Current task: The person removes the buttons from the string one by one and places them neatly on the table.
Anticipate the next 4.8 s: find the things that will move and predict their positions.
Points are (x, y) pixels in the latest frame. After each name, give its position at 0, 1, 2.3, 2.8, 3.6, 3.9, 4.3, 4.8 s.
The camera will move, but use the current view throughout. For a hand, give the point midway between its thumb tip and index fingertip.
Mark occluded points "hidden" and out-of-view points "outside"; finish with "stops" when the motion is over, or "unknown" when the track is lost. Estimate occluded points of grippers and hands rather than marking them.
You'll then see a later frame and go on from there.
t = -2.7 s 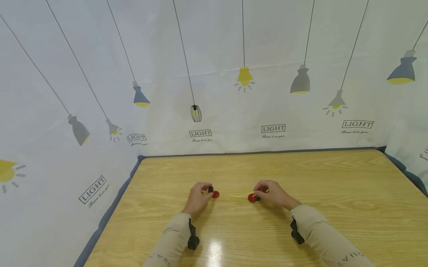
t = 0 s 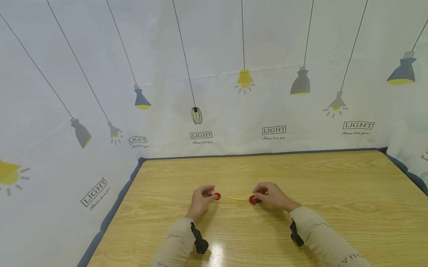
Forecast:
yellow string: (239, 199) (248, 195) (240, 206) (240, 206) (247, 206) stops
left hand: (217, 188) (247, 193) (243, 188) (242, 187) (248, 193) stops

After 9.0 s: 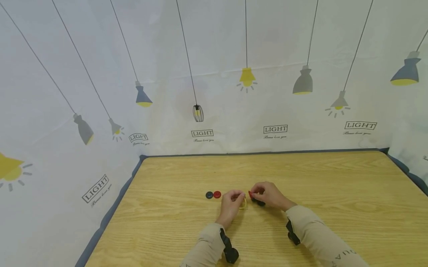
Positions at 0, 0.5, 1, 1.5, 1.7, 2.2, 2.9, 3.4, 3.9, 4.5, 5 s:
red button: (251, 195) (250, 196) (251, 192) (250, 193) (250, 193) (246, 193) (233, 192) (227, 192) (220, 194) (213, 193) (206, 194)
yellow string: (244, 205) (245, 203) (247, 204) (249, 208) (249, 208) (247, 205) (244, 193) (242, 194) (240, 194) (238, 194) (237, 198)
left hand: (243, 190) (243, 189) (246, 191) (249, 190) (250, 189) (247, 190) (234, 189) (228, 190) (222, 192) (216, 190) (209, 191)

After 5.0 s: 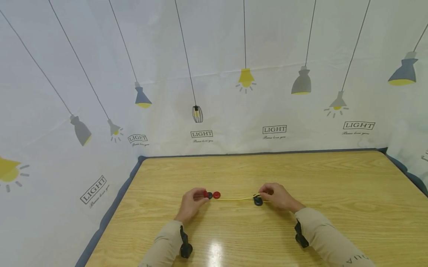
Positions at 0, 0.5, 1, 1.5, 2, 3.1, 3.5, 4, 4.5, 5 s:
yellow string: (236, 199) (236, 199) (236, 200) (236, 199) (235, 199) (236, 200) (236, 200) (246, 196) (251, 195) (252, 193)
left hand: (208, 191) (203, 191) (203, 192) (204, 192) (204, 192) (207, 187) (221, 185) (240, 186) (249, 185) (252, 190)

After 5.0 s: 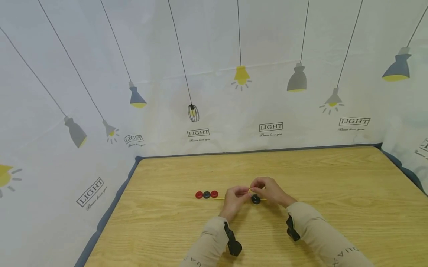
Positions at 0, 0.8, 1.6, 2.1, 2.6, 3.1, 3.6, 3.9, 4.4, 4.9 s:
yellow string: (249, 191) (221, 198) (245, 193) (244, 203) stops

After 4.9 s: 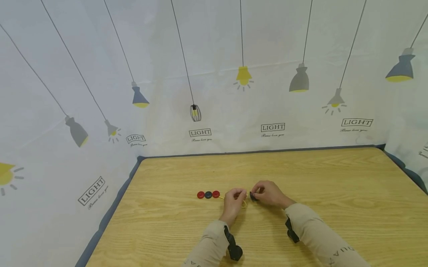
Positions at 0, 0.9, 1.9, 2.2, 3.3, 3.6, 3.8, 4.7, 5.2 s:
black button: (251, 195) (252, 194) (251, 192) (251, 193) (250, 192) (250, 192) (248, 192) (238, 191) (230, 191)
yellow string: (244, 204) (244, 204) (243, 203) (243, 202) (244, 194) stops
left hand: (245, 188) (245, 188) (243, 186) (243, 187) (249, 188) (250, 189) (249, 188) (239, 187) (232, 188)

